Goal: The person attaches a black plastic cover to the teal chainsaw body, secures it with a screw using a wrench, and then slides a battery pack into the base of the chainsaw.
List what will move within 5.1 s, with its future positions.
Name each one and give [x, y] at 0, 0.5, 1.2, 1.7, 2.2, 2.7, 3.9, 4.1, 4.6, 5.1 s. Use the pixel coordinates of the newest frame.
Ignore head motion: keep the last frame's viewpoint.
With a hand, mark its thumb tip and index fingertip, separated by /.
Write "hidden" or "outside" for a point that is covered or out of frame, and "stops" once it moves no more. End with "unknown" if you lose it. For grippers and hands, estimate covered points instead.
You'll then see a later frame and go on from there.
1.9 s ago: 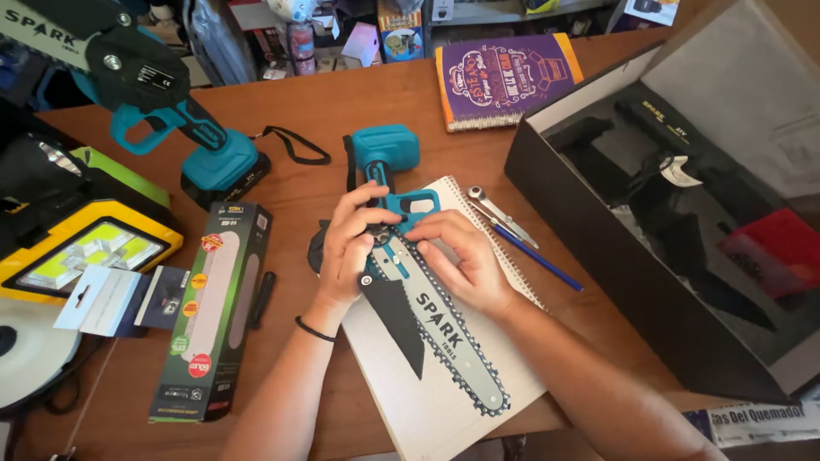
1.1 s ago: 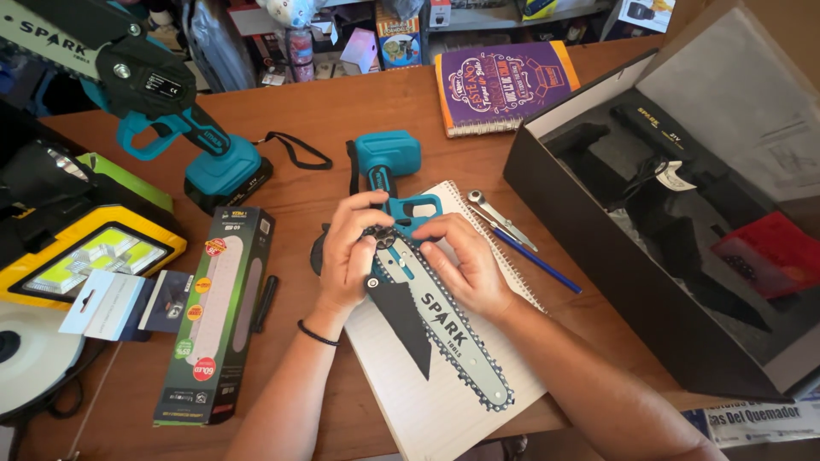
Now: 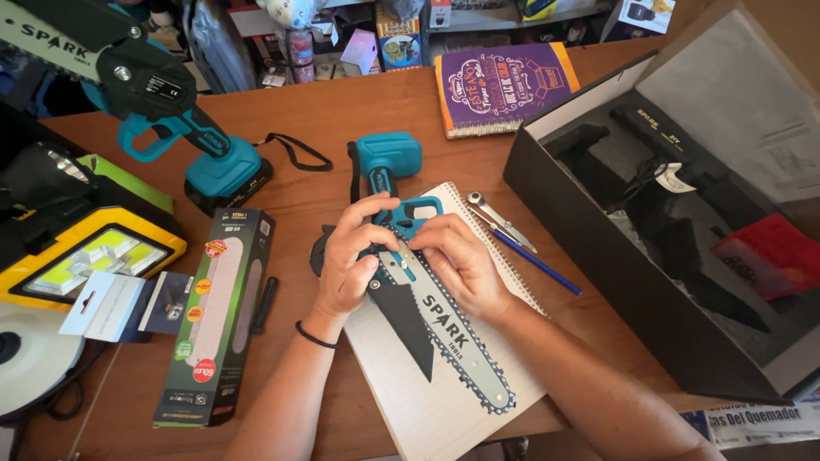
left hand: [376, 257]/[396, 250] [386, 258]/[404, 250] [375, 253]/[397, 253] [376, 254]/[397, 253] [374, 255]/[397, 253] [377, 255]/[399, 254] [394, 268]/[414, 254] stops

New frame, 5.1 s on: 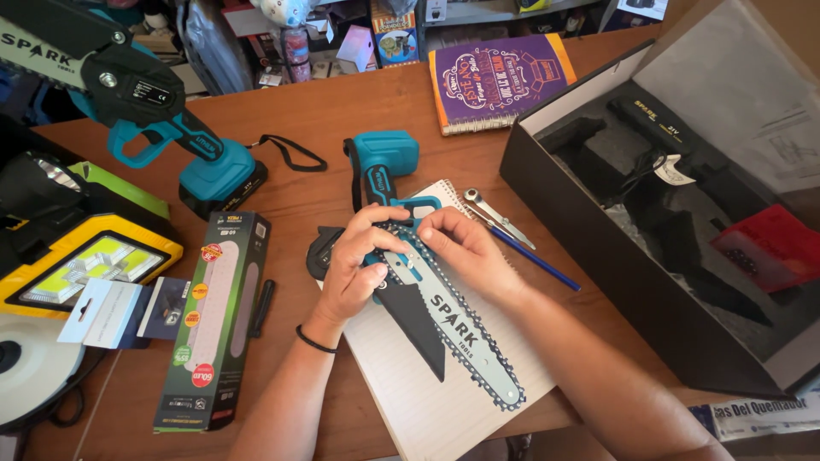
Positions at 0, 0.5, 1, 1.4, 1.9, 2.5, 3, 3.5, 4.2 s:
right hand: [423, 233]/[419, 235] [422, 232]/[416, 234] [422, 234]/[429, 228] [426, 232]/[428, 248] [424, 237]/[430, 246] [423, 263]/[431, 276] stops

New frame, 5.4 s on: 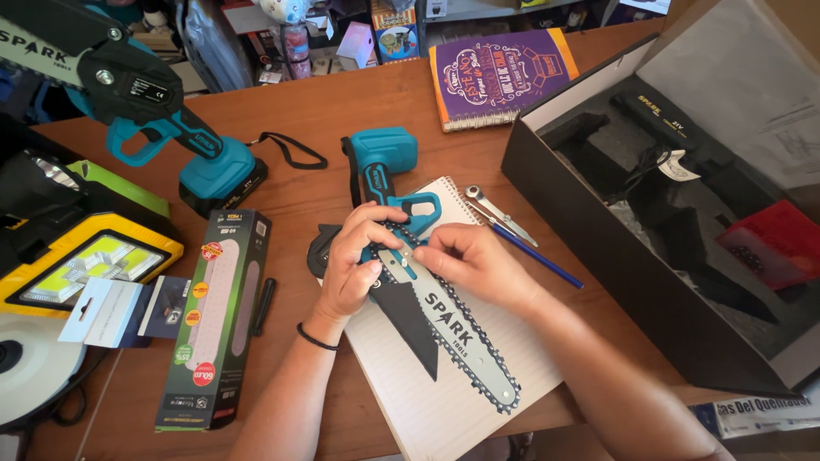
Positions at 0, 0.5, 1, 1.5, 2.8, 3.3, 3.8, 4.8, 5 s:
right hand: [417, 253]/[434, 269] [424, 240]/[428, 253] [421, 236]/[420, 247] [430, 253]/[423, 248] [426, 247]/[411, 236] [428, 247]/[407, 234] [427, 250]/[406, 235] [434, 234]/[411, 218] [437, 234]/[420, 217]

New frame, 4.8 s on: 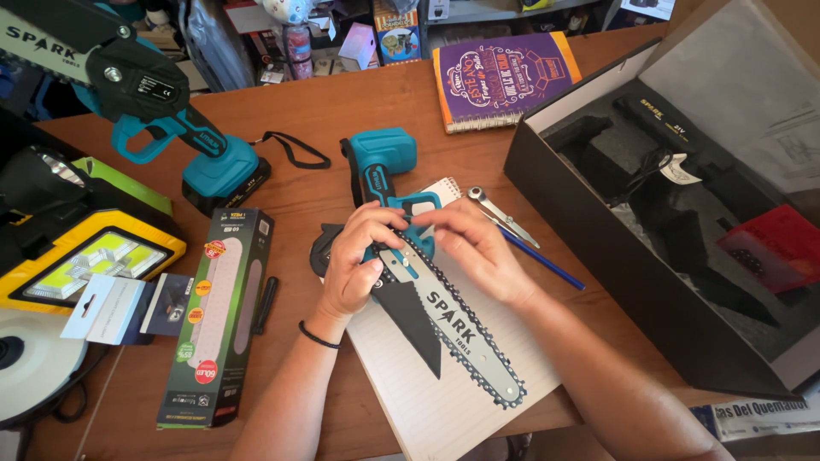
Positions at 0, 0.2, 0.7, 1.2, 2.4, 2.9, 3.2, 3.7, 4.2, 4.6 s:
teal mini chainsaw without battery: [404, 262] [404, 263] [405, 263] [404, 262] [396, 258] [416, 275] [419, 276] [395, 262] [404, 257] [401, 260]
black plastic side cover: [322, 250] [322, 250] [322, 250] [322, 250] [322, 250] [316, 252] [310, 252] [364, 208] [397, 226] [387, 248]
left hand: [383, 260]/[400, 248] [381, 259]/[399, 248] [383, 260]/[401, 246] [383, 260]/[401, 245] [375, 242]/[393, 234] [375, 242]/[392, 234] [384, 236]/[401, 229] [372, 241]/[386, 245] [380, 233]/[375, 220] [369, 238]/[368, 216]
right hand: [439, 233]/[416, 217] [441, 233]/[424, 216] [434, 248]/[418, 233] [431, 252]/[417, 233] [308, 249]/[288, 204] [316, 288]/[334, 235] [319, 276]/[301, 230] [374, 252]/[340, 179] [419, 259]/[373, 200] [417, 275]/[359, 228]

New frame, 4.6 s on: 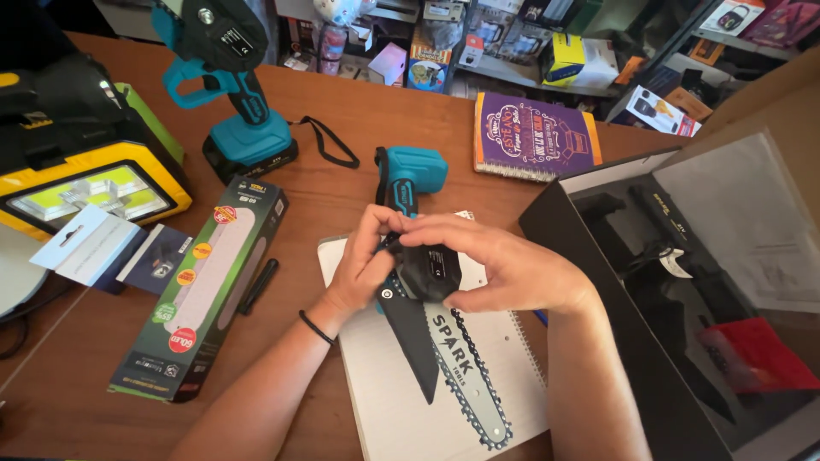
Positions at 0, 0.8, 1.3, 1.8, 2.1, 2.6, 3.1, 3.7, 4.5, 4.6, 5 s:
black plastic side cover: [428, 269] [425, 285] [432, 268] [433, 241] [418, 261] [430, 255] [454, 245] [418, 248] [417, 259] stops
left hand: [392, 253]/[398, 232] [378, 232]/[399, 231] [380, 230]/[396, 231] [384, 231]/[398, 231] [381, 229]/[399, 231] [382, 230]/[397, 234] [387, 231]/[401, 234] [365, 229]/[399, 226] [370, 231]/[399, 219] stops
right hand: [447, 302]/[406, 243] [448, 321]/[400, 270] [437, 315]/[404, 231] [409, 245]/[434, 227] [414, 236]/[440, 239] [441, 224]/[443, 237] [458, 206]/[462, 205] [432, 237]/[441, 230] [429, 279]/[422, 226] [436, 299]/[420, 219] [429, 310]/[409, 214]

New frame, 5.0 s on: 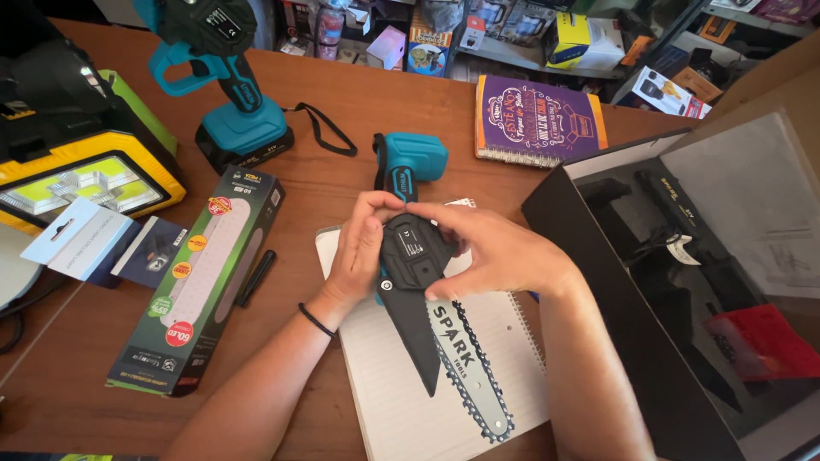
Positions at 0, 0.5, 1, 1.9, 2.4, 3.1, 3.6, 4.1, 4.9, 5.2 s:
left hand: [369, 219]/[397, 207] [381, 227]/[397, 207] [386, 230]/[402, 208] [380, 230]/[400, 209] [380, 228]/[397, 204] [383, 231]/[399, 205] stops
right hand: [428, 301]/[406, 202] [424, 305]/[408, 207] [423, 301]/[404, 212] [434, 293]/[408, 212] [427, 307]/[403, 209] [423, 300]/[402, 210] [423, 304]/[404, 217] [426, 302]/[408, 219] [422, 295]/[402, 215] [422, 293]/[405, 212]

